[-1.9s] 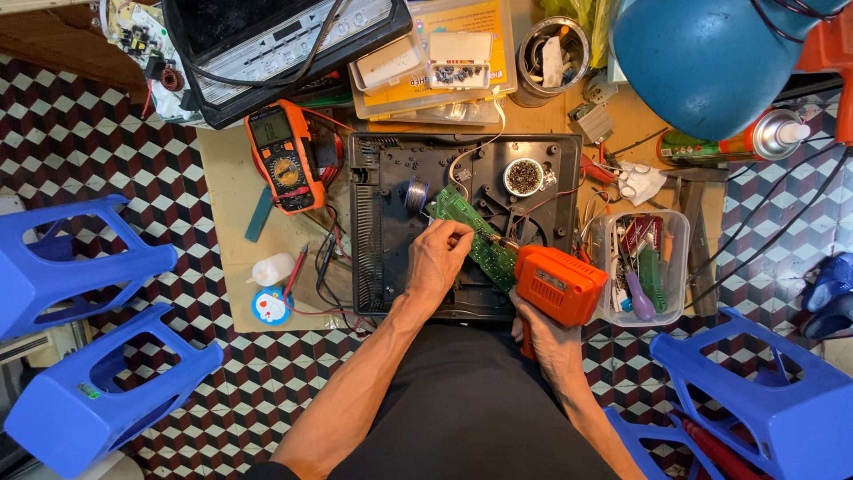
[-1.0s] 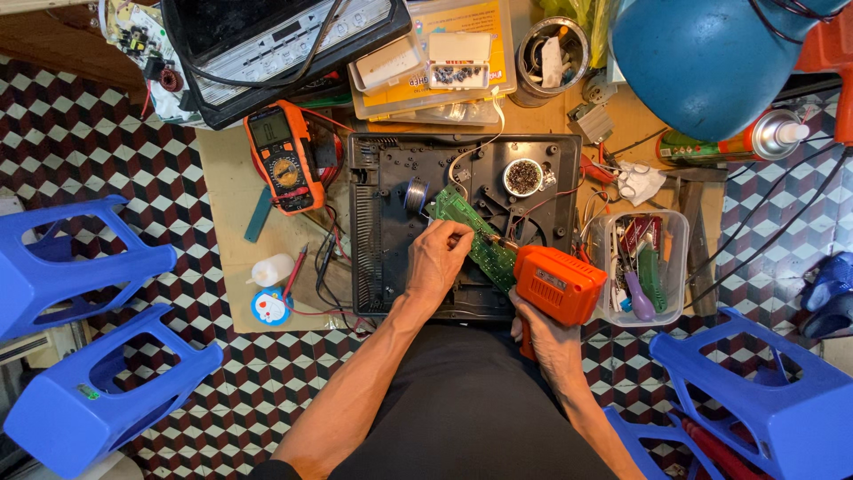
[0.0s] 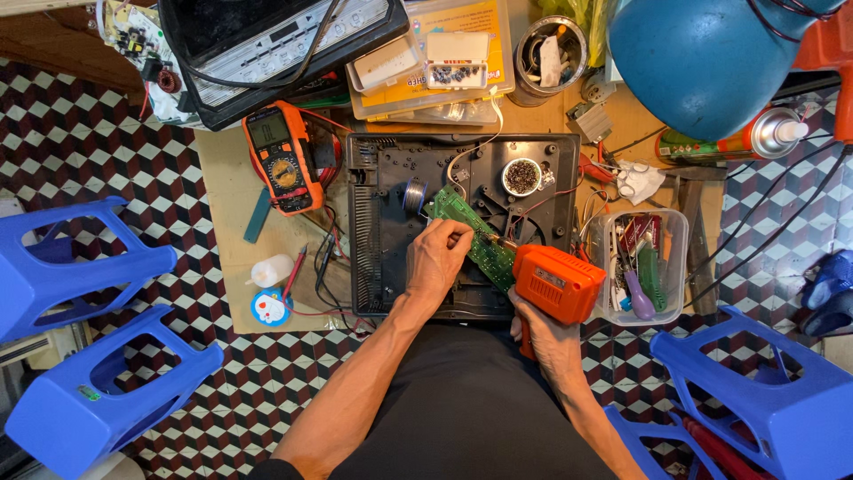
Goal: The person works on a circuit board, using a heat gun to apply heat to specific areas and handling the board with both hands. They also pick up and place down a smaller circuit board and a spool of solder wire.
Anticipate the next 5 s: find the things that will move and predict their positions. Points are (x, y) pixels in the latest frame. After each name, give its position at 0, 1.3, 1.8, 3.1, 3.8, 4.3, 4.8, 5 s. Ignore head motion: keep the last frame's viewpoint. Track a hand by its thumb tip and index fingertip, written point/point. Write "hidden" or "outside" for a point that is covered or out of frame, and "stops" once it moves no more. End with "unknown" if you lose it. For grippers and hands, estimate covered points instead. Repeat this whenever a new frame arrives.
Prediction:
orange soldering gun: (556, 284) (655, 336) (665, 293) (669, 256) stops
long green and brown display circuit board: (481, 243) (481, 243) (481, 243) (487, 229) (556, 157) (547, 159) (539, 167) (538, 169)
left hand: (471, 235)/(468, 234) (427, 237)/(422, 243) (464, 279)/(457, 272) (451, 271)/(444, 270) (585, 151)/(588, 130) (579, 142)/(582, 125) (571, 142)/(566, 134) (566, 143)/(562, 135)
right hand: (520, 300)/(519, 297) (605, 324)/(613, 322) (666, 311)/(707, 305) (500, 289)/(529, 253) (629, 210)/(672, 147) (624, 202)/(661, 141) (614, 209)/(646, 148) (609, 210)/(645, 148)

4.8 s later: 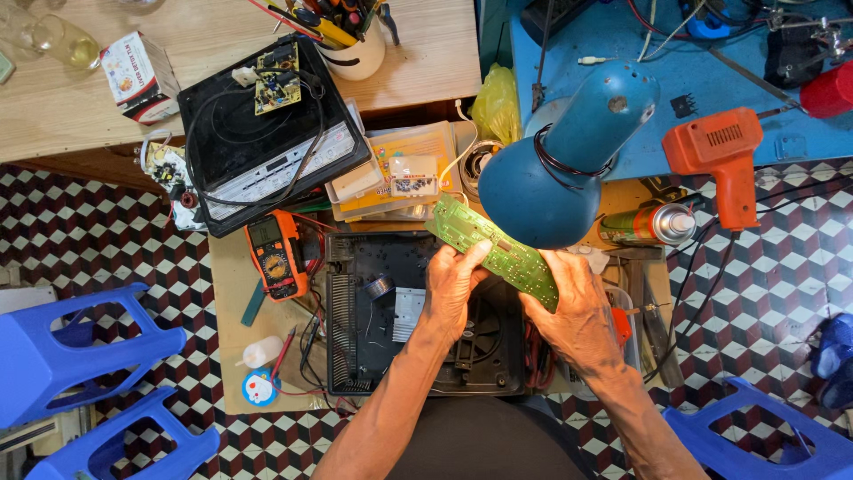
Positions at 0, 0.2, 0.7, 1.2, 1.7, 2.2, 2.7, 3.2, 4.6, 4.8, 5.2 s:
long green and brown display circuit board: (496, 253) (493, 255) (488, 278) (475, 291) (486, 300) (510, 297) (503, 287) (493, 281) (466, 304) (465, 305) (477, 313)
left hand: (484, 244)/(487, 236) (481, 245)/(484, 237) (433, 257)/(455, 250) (441, 272)/(459, 262) (458, 265)/(475, 250) (500, 276)/(502, 243) (496, 284)/(490, 241) (482, 287)/(483, 246) (453, 279)/(460, 271) (455, 281)/(460, 273) (467, 296)/(474, 284)
right hand: (524, 297)/(538, 249) (521, 298)/(537, 249) (516, 301)/(491, 287) (505, 306)/(475, 299) (514, 309)/(479, 302) (534, 310)/(508, 304) (523, 302)/(500, 304) (516, 302)/(493, 307) (477, 340)/(462, 327) (475, 343)/(461, 331) (533, 293)/(526, 275)

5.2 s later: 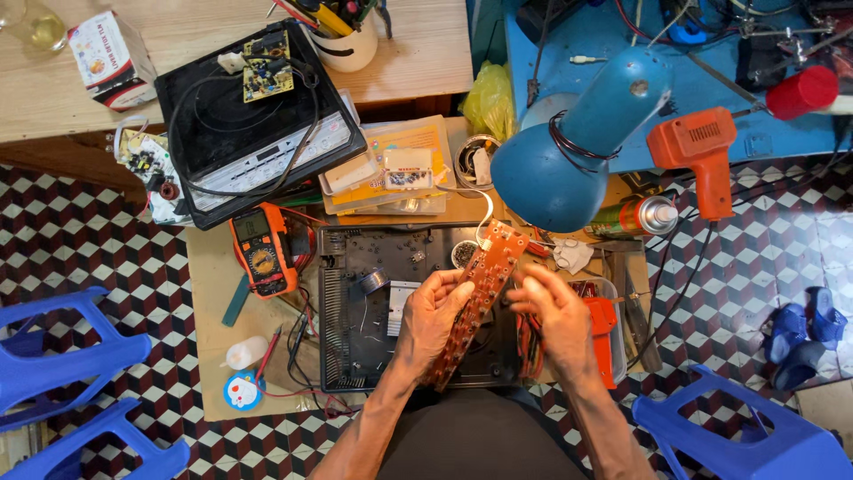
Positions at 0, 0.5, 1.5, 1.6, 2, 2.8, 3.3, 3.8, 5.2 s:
long green and brown display circuit board: (475, 304) (470, 323) (481, 307) (478, 308) (468, 314) (487, 297) (497, 293) (504, 300) (503, 353)
left hand: (467, 286)/(471, 276) (472, 299)/(489, 285) (479, 299)/(482, 275) (476, 297)/(480, 272) (453, 284)/(470, 258) (411, 280)/(419, 269) (431, 303)/(425, 280) (441, 311)/(438, 288) (363, 335)/(373, 324)
right hand: (529, 283)/(520, 267) (544, 268)/(529, 254) (536, 277)/(526, 270) (534, 279)/(525, 272) (535, 288)/(523, 291) (576, 288)/(563, 281) (583, 288)/(575, 283) (595, 301)/(584, 294) (575, 365)/(569, 340)

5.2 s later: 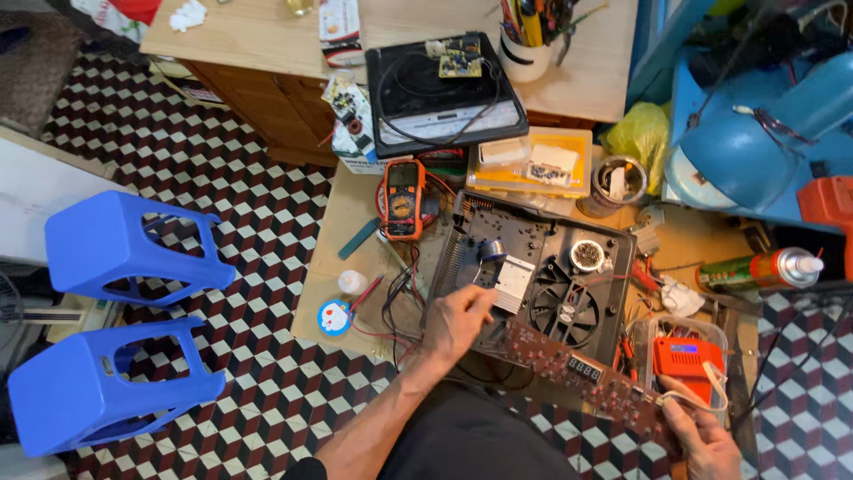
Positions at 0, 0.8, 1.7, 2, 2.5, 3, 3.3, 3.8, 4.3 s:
long green and brown display circuit board: (589, 379) (565, 392) (640, 454) (517, 344) (491, 292) (492, 274) (494, 233) (495, 239) (505, 253)
small yellow circuit board with black power cord: (460, 57) (460, 57) (460, 57) (460, 57) (460, 57) (460, 57) outside outside outside
left hand: (488, 300)/(494, 297) (561, 423)/(601, 373) outside/(684, 445) (471, 315)/(461, 286) (343, 122)/(345, 122) (427, 68)/(432, 83) (423, 19)/(430, 31) outside (318, 9)/(325, 8)
right hand: (668, 407)/(662, 385) (654, 415)/(630, 396) outside/(670, 463) (567, 340)/(562, 327) (521, 278)/(520, 273) (532, 228)/(529, 228) (544, 225)/(541, 221) (544, 227)/(546, 226) (557, 239)/(558, 233)

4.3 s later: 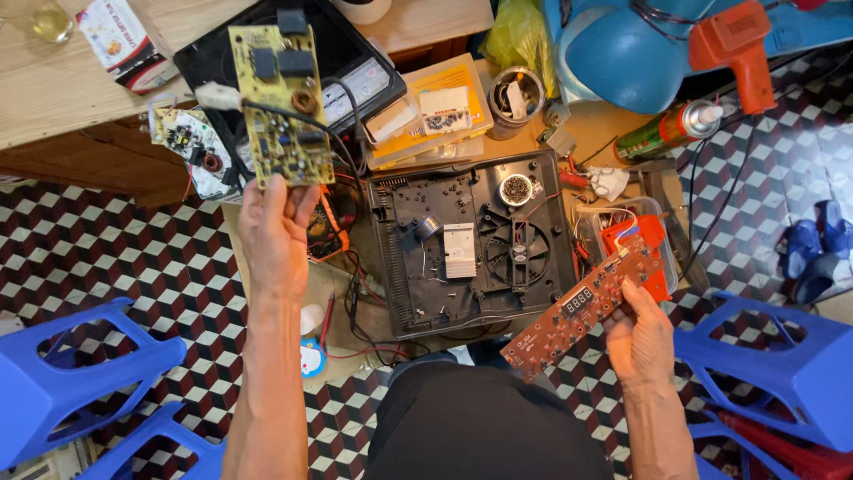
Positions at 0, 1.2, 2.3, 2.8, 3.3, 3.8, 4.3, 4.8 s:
long green and brown display circuit board: (581, 311) (623, 318) (629, 340) (615, 315) (630, 316) (598, 325) (594, 322) (597, 310)
small yellow circuit board with black power cord: (283, 104) (542, 270) (552, 300) stops
left hand: (274, 179)/(277, 169) (491, 285)/(495, 278) (500, 261)/(497, 243) (461, 309)/(448, 292) (496, 351)/(490, 344) (482, 326)/(468, 325) (483, 321)/(471, 312) (475, 322)/(468, 310)
right hand: (629, 283)/(621, 271) (669, 296)/(653, 284) (612, 333)/(598, 315) (606, 302)/(589, 287) (611, 305)/(593, 292) (586, 324)/(563, 315) (581, 321)/(558, 309) (581, 304)/(563, 294)

